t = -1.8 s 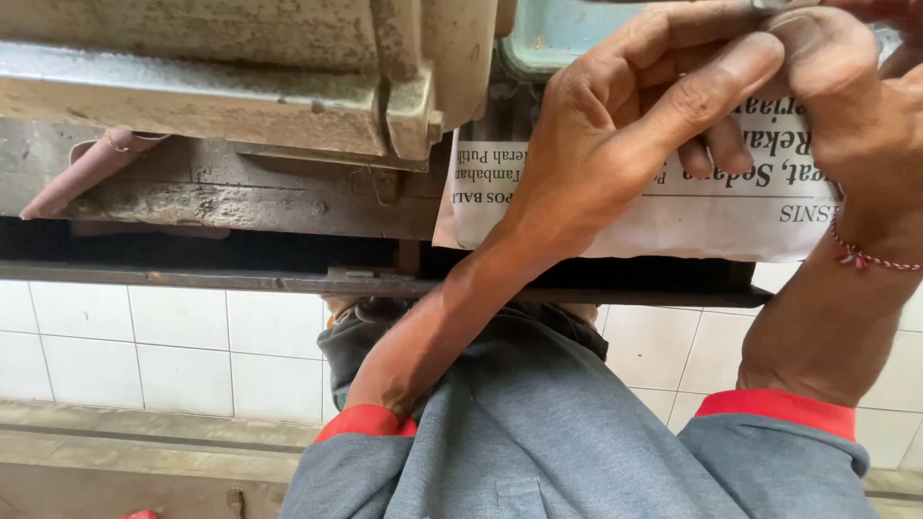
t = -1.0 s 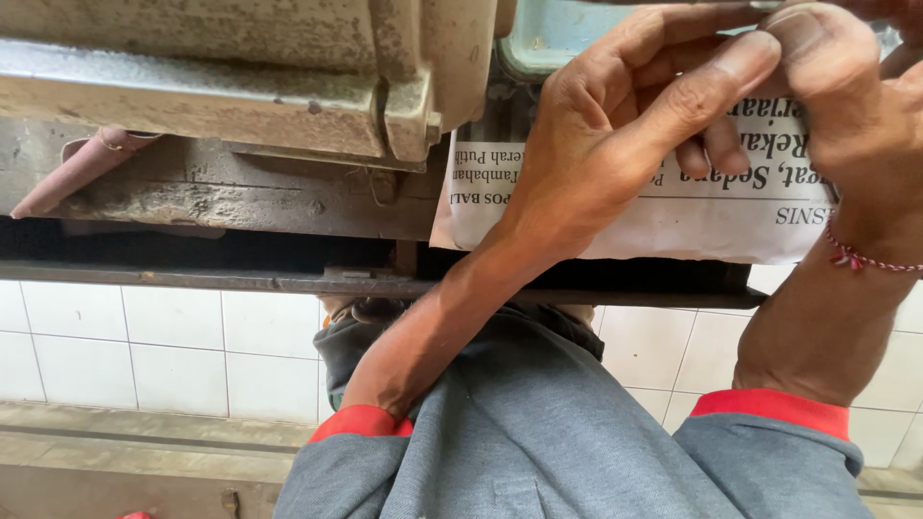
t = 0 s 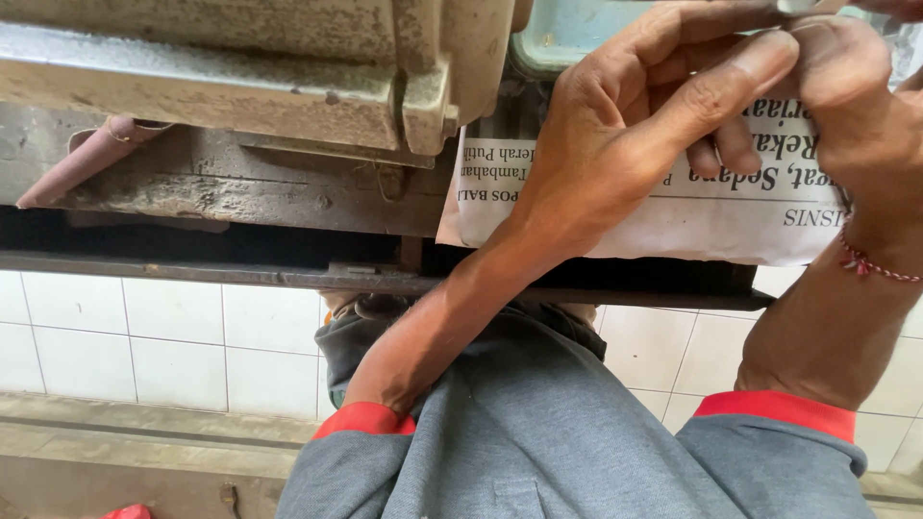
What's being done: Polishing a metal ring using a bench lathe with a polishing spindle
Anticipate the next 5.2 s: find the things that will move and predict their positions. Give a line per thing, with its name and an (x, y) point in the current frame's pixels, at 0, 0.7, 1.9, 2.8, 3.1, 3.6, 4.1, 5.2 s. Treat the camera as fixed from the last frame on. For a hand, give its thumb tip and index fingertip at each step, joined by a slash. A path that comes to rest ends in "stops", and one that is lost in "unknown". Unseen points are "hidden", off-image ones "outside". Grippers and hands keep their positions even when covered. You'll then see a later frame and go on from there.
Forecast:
silver metal ring: (798, 6) (801, 10) (802, 11) (797, 9) (800, 9) (842, 15) hidden (888, 101)
left hand: (765, 66)/(787, 14) (771, 72)/(794, 29) (774, 69)/(798, 34) (772, 66)/(792, 27) (773, 70)/(793, 34) (768, 70)/(801, 29) (820, 112)/(846, 54) (805, 134)/(832, 55)
right hand: (801, 17)/(852, 53) (776, 35)/(707, 135) (770, 19)/(623, 90) (784, 17)/(625, 72) (780, 18)/(621, 88) (842, 36)/(834, 53) unknown

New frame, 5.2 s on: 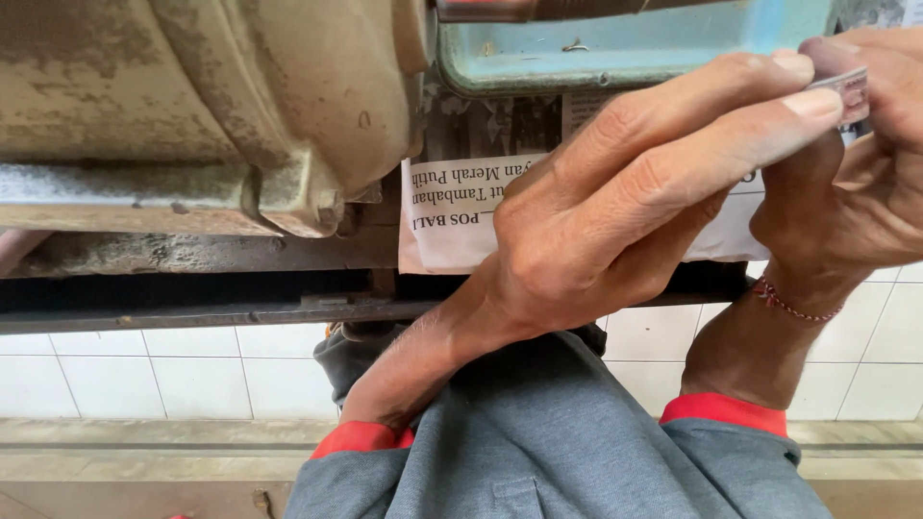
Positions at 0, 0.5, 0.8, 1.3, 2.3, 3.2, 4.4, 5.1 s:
silver metal ring: (845, 97) (841, 102) (829, 109) (829, 101) (842, 103) (896, 16) outside outside
left hand: (750, 146)/(771, 56) (722, 156)/(736, 75) (736, 138)/(756, 51) (791, 153)/(825, 53) (762, 141)/(844, 132) (799, 88)/(825, 38) (734, 54)/outside (711, 56)/outside
right hand: (833, 80)/(804, 71) (823, 96)/(801, 75) (829, 109)/(802, 124) (821, 99)/(879, 75) (794, 113)/(881, 54) (871, 32)/outside outside outside

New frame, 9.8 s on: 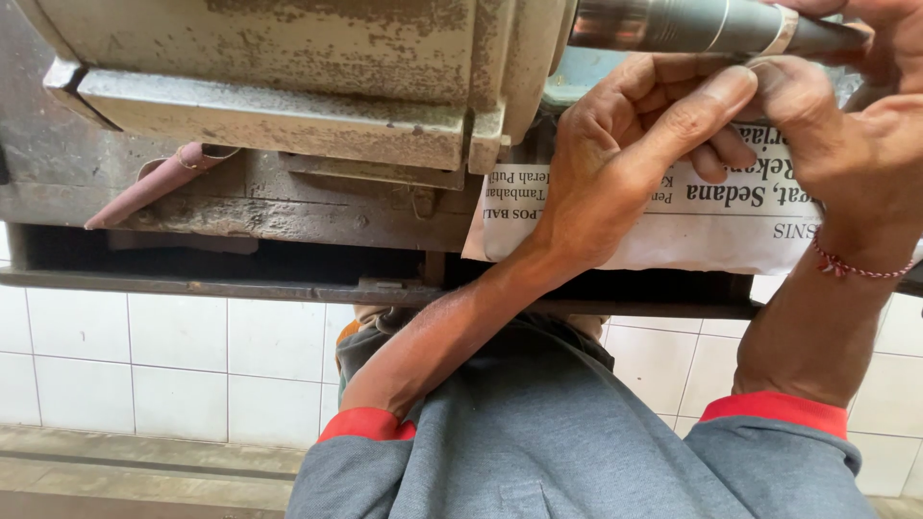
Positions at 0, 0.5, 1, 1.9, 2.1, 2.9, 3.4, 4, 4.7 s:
right hand: (764, 45)/(806, 5) (764, 45)/(820, 9) (765, 43)/(806, 47) (758, 56)/(765, 152) (727, 82)/(749, 165) (734, 81)/(756, 164) (734, 74)/(747, 168) (729, 81)/(737, 168) (735, 78)/(721, 163)

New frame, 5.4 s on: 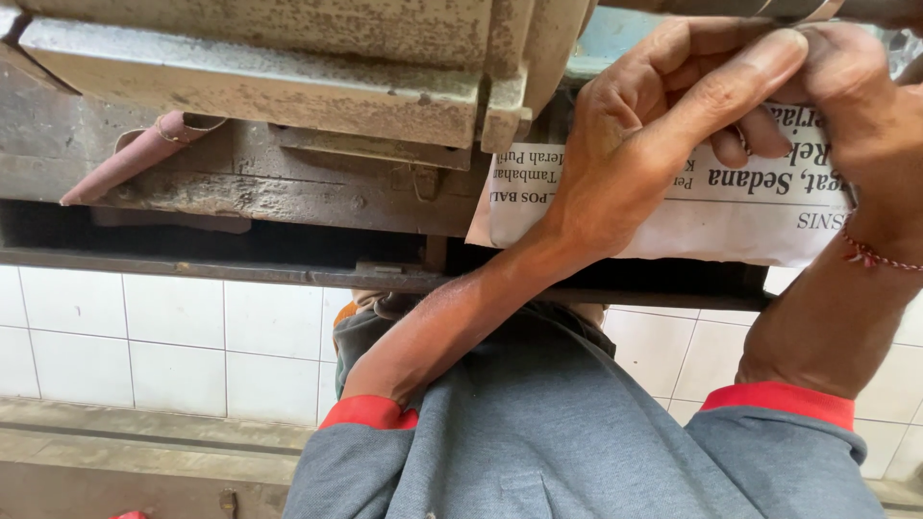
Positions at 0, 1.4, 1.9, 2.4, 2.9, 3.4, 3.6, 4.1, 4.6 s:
silver metal ring: (822, 10) (824, 10) (847, 10) outside (892, 95) (909, 93) (915, 94) (892, 103) (876, 103)
left hand: (774, 63)/(791, 40) (775, 58)/(793, 40) (786, 71)/(807, 38) (848, 134)/(886, 80) (846, 139)/(874, 55) (816, 138)/(875, 92) (822, 134)/(885, 94) (844, 134)/(874, 69) (829, 124)/(848, 86)
right hand: (790, 33)/(754, 140) (767, 57)/(772, 148) (795, 40)/(786, 160) (904, 100)/outside (871, 115)/outside (887, 99)/(910, 80) (878, 97)/(913, 80) (866, 126)/(899, 85) (857, 139)/(917, 74)

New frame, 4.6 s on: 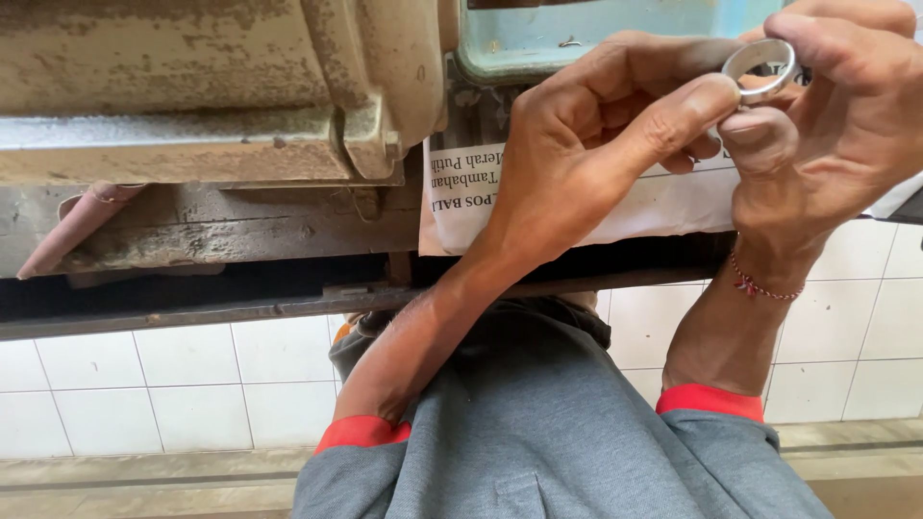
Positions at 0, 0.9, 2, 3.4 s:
silver metal ring: (759, 69) outside outside hidden
left hand: (714, 98)/(732, 55) (696, 81)/(725, 51) (689, 90)/(703, 87) (685, 96)/(706, 86)
right hand: (745, 108)/(797, 34) outside outside/(729, 8) outside/(730, 13)

